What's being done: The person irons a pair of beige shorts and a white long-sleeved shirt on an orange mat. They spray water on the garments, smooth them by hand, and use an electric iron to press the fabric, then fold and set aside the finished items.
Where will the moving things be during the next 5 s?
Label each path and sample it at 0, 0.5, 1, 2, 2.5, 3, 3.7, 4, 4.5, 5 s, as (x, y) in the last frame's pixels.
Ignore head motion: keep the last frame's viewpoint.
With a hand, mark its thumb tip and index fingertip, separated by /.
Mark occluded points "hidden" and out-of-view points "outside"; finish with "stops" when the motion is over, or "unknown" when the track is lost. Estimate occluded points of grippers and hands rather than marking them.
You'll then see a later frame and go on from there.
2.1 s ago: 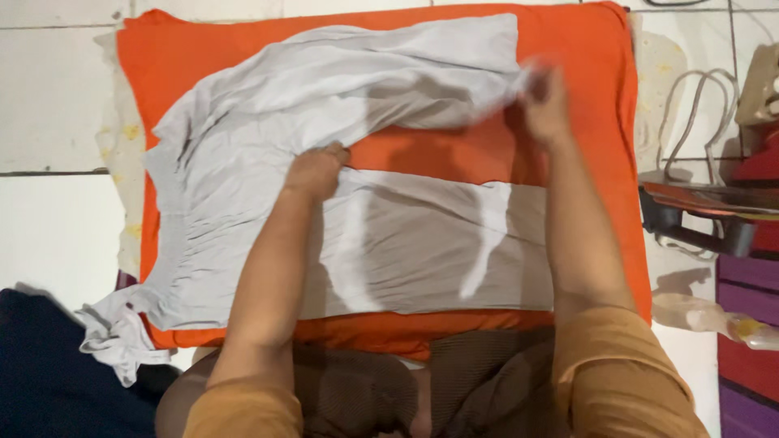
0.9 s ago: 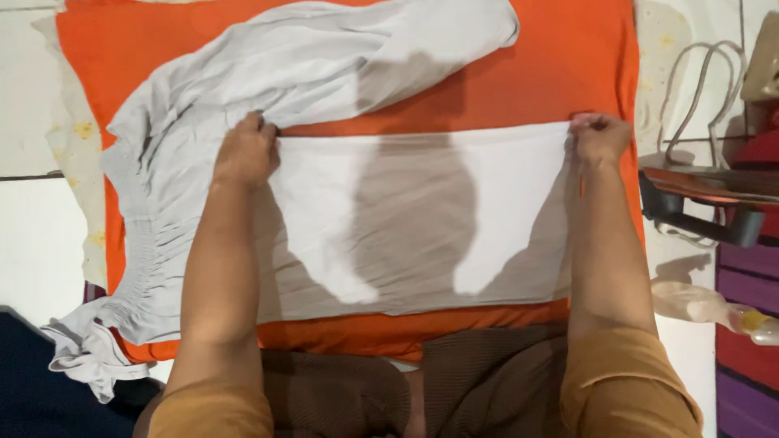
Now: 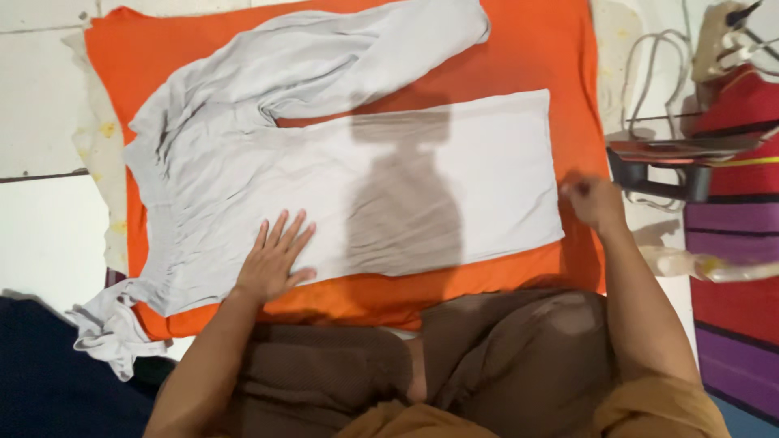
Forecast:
light grey trousers: (304, 161) (331, 149) (341, 147) (342, 135) (338, 147) (317, 167) (326, 162) (323, 150) (318, 154) (320, 167)
left hand: (316, 274)/(312, 225) (238, 280)/(250, 262) (231, 290)/(232, 287) (207, 272)/(210, 271) (227, 272)/(224, 255) (320, 212)/(293, 147) (253, 201)/(225, 174) (414, 255)/(422, 218) (452, 229)/(458, 189) (492, 199)/(528, 138)
right hand: (562, 187)/(577, 186) (597, 218)/(597, 219) (588, 221)/(585, 215) (595, 220)/(588, 213) (559, 210)/(563, 195) (480, 137)/(512, 101) (515, 183)/(554, 153) (435, 218)/(452, 180) (462, 184)/(465, 153) (561, 87)/(571, 91)

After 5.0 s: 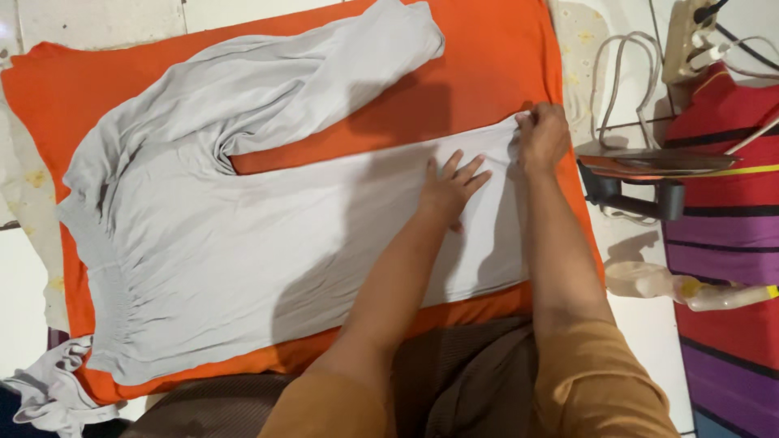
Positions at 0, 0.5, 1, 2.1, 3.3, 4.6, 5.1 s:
light grey trousers: (274, 204) (274, 206) (288, 200) (281, 245) stops
clear spray bottle with yellow nozzle: (689, 288) (689, 288) (689, 288) (645, 312) (359, 168) (616, 264) (670, 268)
left hand: (455, 237)/(489, 171) (454, 244)/(480, 156) (497, 273)/(504, 235) (229, 340)/(202, 317) (198, 318)/(196, 317) (319, 332)/(324, 314) (472, 302)/(487, 280)
right hand: (520, 115)/(531, 119) (475, 173)/(499, 130) (516, 204)/(558, 179) (603, 313)/(585, 286) (316, 181)/(321, 166) (581, 304)/(579, 274) (700, 264)/(754, 271)

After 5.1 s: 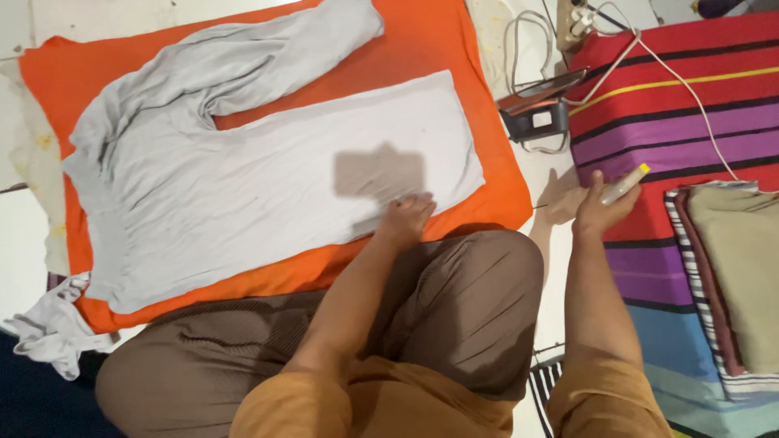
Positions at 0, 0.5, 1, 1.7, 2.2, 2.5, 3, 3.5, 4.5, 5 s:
light grey trousers: (256, 161) (256, 161) (254, 167) (250, 176) (241, 178) (237, 174) (236, 177) (238, 177) (225, 182) (233, 184)
clear spray bottle with yellow nozzle: (593, 200) (578, 222) stops
corded electric iron: (536, 109) (536, 109) (371, 131) (250, 233) (214, 259) (186, 259) (170, 265) (297, 218) (200, 263) (165, 204)
left hand: (421, 223)/(432, 205) (352, 231)/(357, 200) (130, 283)/(126, 287) (137, 284)/(123, 284) (120, 288)/(122, 285) (120, 291)/(123, 287) (123, 294)/(124, 290) (132, 271)/(114, 271) (130, 278)/(103, 242) (143, 279)/(120, 242)
right hand: (593, 171)/(630, 168) (537, 147)/(550, 137) (366, 154)/(380, 124) (245, 254)/(255, 237) (207, 281)/(211, 257) (178, 283)/(180, 265) (157, 289)/(156, 261) (286, 235)/(302, 207) (191, 289)/(203, 266) (155, 216)/(167, 194)

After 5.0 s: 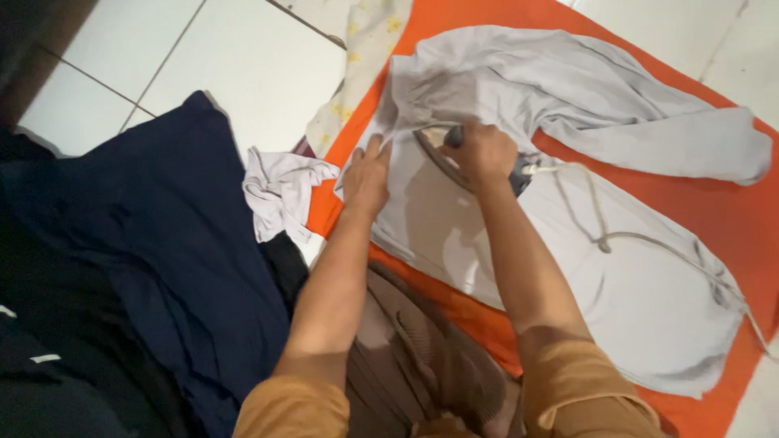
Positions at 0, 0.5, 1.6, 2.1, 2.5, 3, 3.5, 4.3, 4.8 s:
light grey trousers: (536, 192) (534, 191) (536, 189) (536, 184) (536, 184) (536, 184) (551, 192) (544, 199) (539, 209)
corded electric iron: (471, 159) (462, 194) (554, 194) (559, 240) (611, 208) (564, 307) (582, 315) (539, 303) (528, 320)
left hand: (374, 187)/(389, 143) (371, 189)/(389, 136) (379, 171)/(388, 139) (461, 247)/(476, 199) (449, 251)/(464, 205) (454, 250)/(469, 202) (458, 286)/(461, 286) (453, 287)/(450, 289) (449, 283)/(448, 285)
right hand: (439, 151)/(464, 141) (433, 189)/(454, 179) (522, 182)/(544, 171) (525, 231)/(555, 228) (587, 190)/(619, 188) (530, 307)/(563, 318) (550, 328)/(575, 319) (505, 313)/(528, 304) (500, 321)/(521, 307)

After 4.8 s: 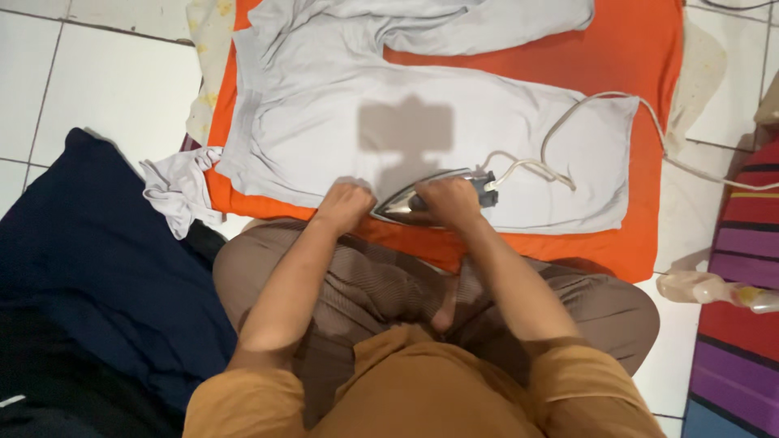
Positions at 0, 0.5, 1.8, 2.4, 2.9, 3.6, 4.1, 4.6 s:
light grey trousers: (404, 100) (404, 93) (403, 91) (404, 88) (389, 84) stops
corded electric iron: (435, 200) (551, 201) (525, 192) (625, 190) (523, 98) (576, 164) (584, 158) (609, 118)
left hand: (361, 198)/(362, 201) (360, 202)/(368, 198) (443, 226)/(445, 222) (443, 232)/(446, 226) (455, 231)/(453, 231) (479, 161)/(478, 116) (476, 161)/(472, 117) (441, 135)/(431, 90)
right hand: (411, 210)/(425, 191) (524, 219)/(542, 193) (495, 200)/(513, 183) (590, 178)/(619, 171) (496, 103)/(517, 88) (548, 156)/(571, 150) (559, 159)/(567, 141) (582, 105)/(615, 98)

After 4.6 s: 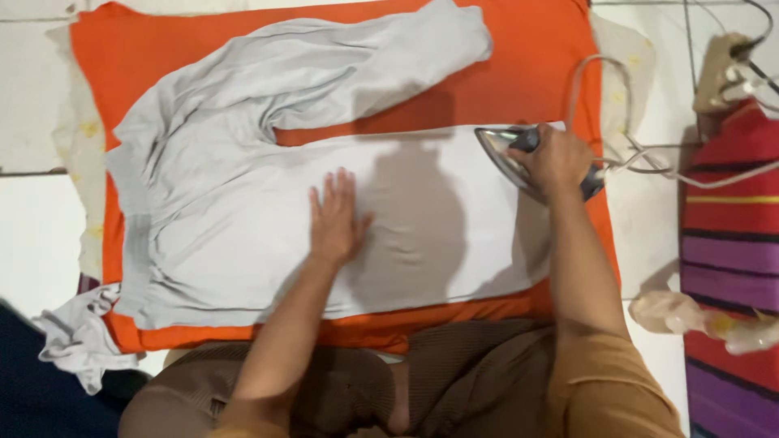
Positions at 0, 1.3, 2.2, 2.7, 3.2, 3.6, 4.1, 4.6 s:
corded electric iron: (537, 162) (429, 188) (345, 178) (502, 213) (487, 222) (554, 119) (490, 252) (627, 195)
left hand: (371, 216)/(348, 176) (272, 192)/(255, 157) (260, 201)/(264, 163) (358, 215)/(340, 177) (362, 213)/(344, 173) (367, 214)/(348, 174) (380, 217)/(362, 178) (411, 251)/(401, 209)
right hand: (505, 155)/(537, 139) (403, 210)/(415, 182) (310, 187)/(333, 177) (471, 196)/(499, 194) (458, 221)/(483, 205) (520, 128)/(547, 107) (465, 276)/(480, 256) (620, 201)/(656, 188)

